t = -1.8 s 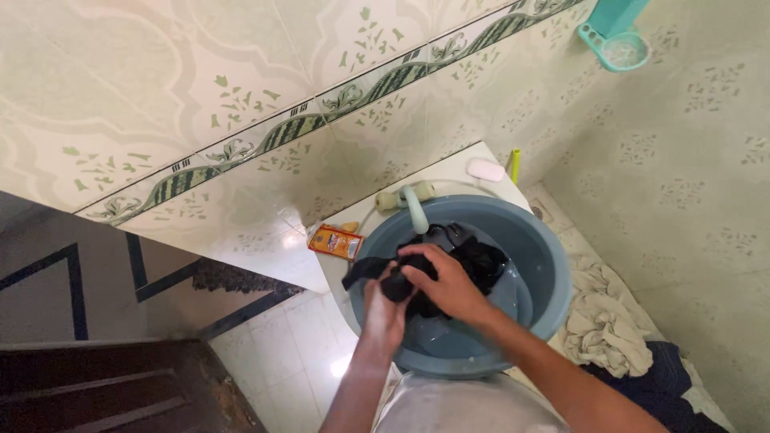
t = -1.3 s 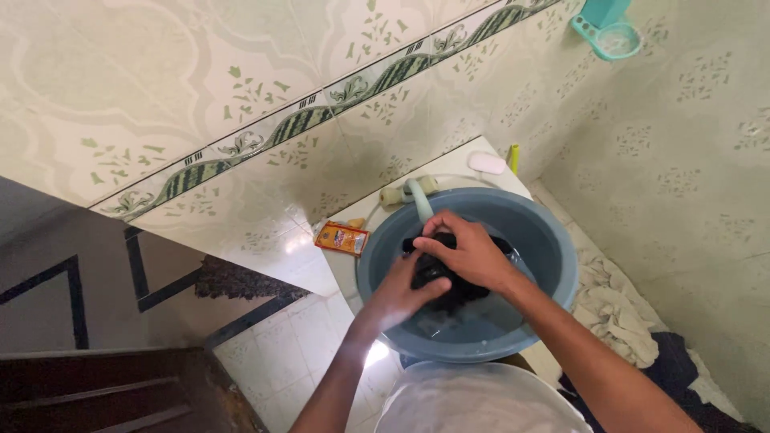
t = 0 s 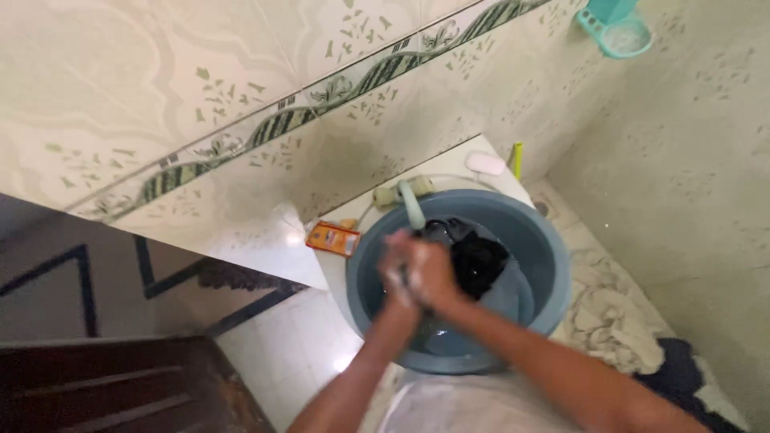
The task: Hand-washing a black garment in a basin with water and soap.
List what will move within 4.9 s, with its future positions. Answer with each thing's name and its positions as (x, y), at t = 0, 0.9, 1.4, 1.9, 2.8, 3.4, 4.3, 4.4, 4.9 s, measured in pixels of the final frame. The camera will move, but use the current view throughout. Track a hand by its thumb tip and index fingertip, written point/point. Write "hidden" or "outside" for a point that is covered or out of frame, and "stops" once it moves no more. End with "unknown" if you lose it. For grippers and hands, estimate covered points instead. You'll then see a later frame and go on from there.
black garment: (455, 262) (433, 268) (448, 266) (424, 267) (428, 273) (420, 258) (456, 258) (450, 263) (452, 254)
left hand: (400, 244)/(417, 242) (387, 235)/(411, 244) (380, 243)/(405, 244) (394, 252)/(412, 246) (402, 251)/(415, 251) (373, 249)/(388, 236) (387, 232)/(405, 243) (387, 231)/(407, 241) (384, 228)/(424, 242)
right hand: (402, 238)/(406, 255) (440, 195)/(452, 225) (389, 238)/(405, 266) (389, 226)/(401, 253) (403, 209)/(418, 241) (436, 224)/(428, 244) (396, 225)/(403, 246) (409, 198)/(411, 232) (416, 188)/(416, 211)

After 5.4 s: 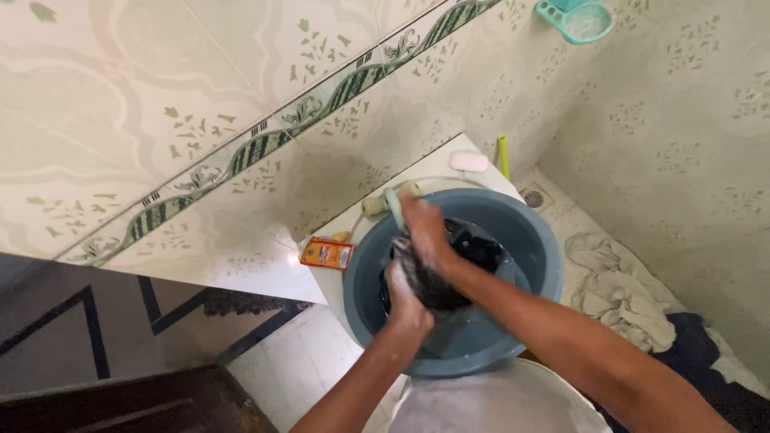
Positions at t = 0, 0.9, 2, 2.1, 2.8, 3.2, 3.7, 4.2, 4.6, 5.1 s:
black garment: (436, 272) (394, 280) (442, 266) (441, 273) (412, 292) (379, 288) (421, 286) (412, 275) (419, 275) (411, 287)
left hand: (385, 251)/(414, 242) (312, 253)/(319, 247) (383, 259)/(385, 247) (388, 267)/(384, 254) (386, 262)/(389, 250) (305, 251)/(322, 249) (368, 254)/(382, 250) (373, 259)/(382, 250) (383, 247)/(389, 255) (383, 244)/(390, 242)
right hand: (394, 223)/(395, 250) (407, 241)/(405, 258) (389, 246)/(388, 258) (388, 230)/(392, 248) (380, 245)/(387, 243) (393, 242)/(390, 269) (379, 240)/(384, 257) (365, 268)/(369, 272) (385, 227)/(392, 252) (390, 227)/(391, 234)

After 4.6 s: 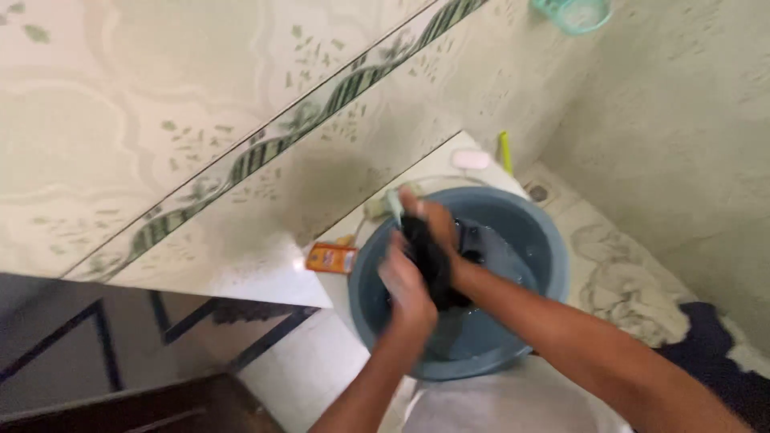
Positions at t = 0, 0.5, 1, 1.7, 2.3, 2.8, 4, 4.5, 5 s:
black garment: (431, 262) (423, 274) (386, 260) (399, 254) (430, 256) (448, 258) (424, 270) (380, 266) (420, 270)
left hand: (394, 235)/(399, 243) (392, 232)/(399, 230) (336, 244)/(355, 231) (326, 245)/(328, 247) (382, 246)/(385, 238) (396, 237)/(403, 230) (381, 228)/(404, 219) (306, 223)/(319, 225) (382, 226)/(401, 228)
right hand: (394, 214)/(403, 240) (399, 214)/(401, 222) (400, 280)/(396, 245) (434, 201)/(408, 221) (432, 181)/(441, 190) (404, 185)/(414, 214) (382, 209)/(383, 218) (405, 229)/(405, 246) (395, 221)/(408, 245)

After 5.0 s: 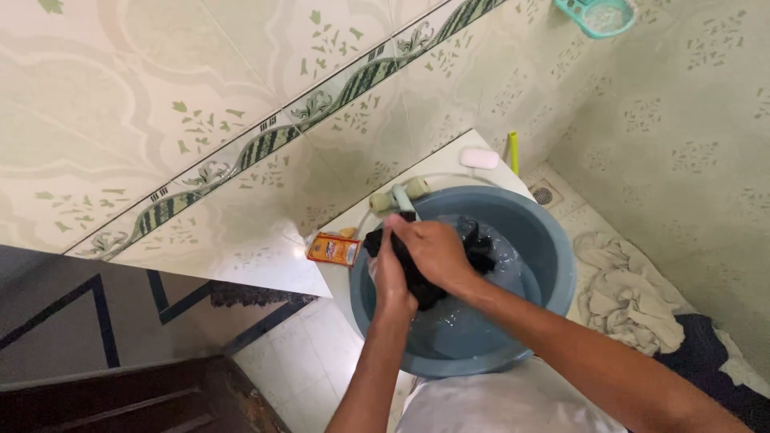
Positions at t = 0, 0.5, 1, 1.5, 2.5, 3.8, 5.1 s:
black garment: (419, 272) (437, 280) (430, 264) (439, 275) (393, 277) (435, 295) (493, 299)
left hand: (382, 226)/(401, 229) (386, 242)/(401, 236) (375, 225)/(402, 217) (402, 225)/(414, 226) (354, 247)/(359, 238) (385, 242)/(391, 250) (433, 289)/(432, 288)
right hand: (396, 222)/(407, 246) (383, 219)/(398, 229) (400, 229)/(403, 225) (410, 198)/(415, 213) (399, 230)/(412, 246) (422, 235)/(431, 242) (450, 292)/(443, 274)

